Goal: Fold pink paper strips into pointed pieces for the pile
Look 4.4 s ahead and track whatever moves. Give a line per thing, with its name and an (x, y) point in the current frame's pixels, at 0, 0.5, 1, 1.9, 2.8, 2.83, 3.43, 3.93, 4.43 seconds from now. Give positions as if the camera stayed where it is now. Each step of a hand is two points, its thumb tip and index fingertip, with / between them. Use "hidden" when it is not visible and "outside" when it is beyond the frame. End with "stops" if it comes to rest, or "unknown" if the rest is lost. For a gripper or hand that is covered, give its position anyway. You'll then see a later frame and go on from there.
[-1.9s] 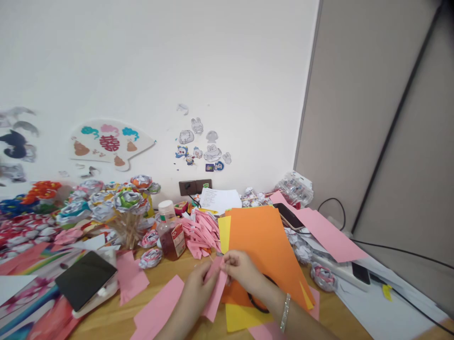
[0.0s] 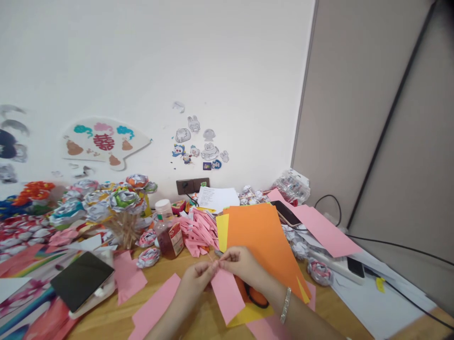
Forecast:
pink paper strip: (227, 293) (225, 292) (222, 297) (224, 289) (216, 277) (216, 277) (217, 281) (216, 280) (217, 285)
left hand: (221, 262)/(214, 280) (219, 260)/(219, 271) (219, 262)/(209, 279) (217, 261)/(215, 273) (220, 265)/(222, 266) stops
right hand: (218, 264)/(220, 266) (219, 261)/(222, 265) (215, 266)/(222, 270) (221, 270)/(213, 260) (225, 249)/(223, 264) (224, 250)/(223, 264) (217, 262)/(222, 263) stops

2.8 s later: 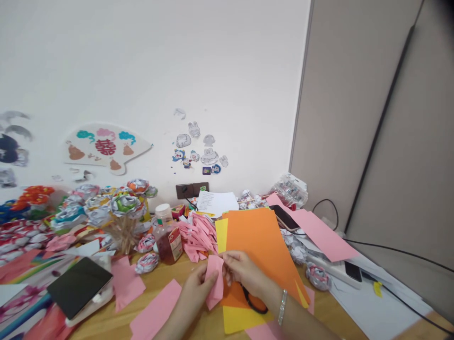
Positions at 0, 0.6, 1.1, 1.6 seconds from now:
right hand: (224, 254)/(222, 269) (216, 266)/(221, 268) stops

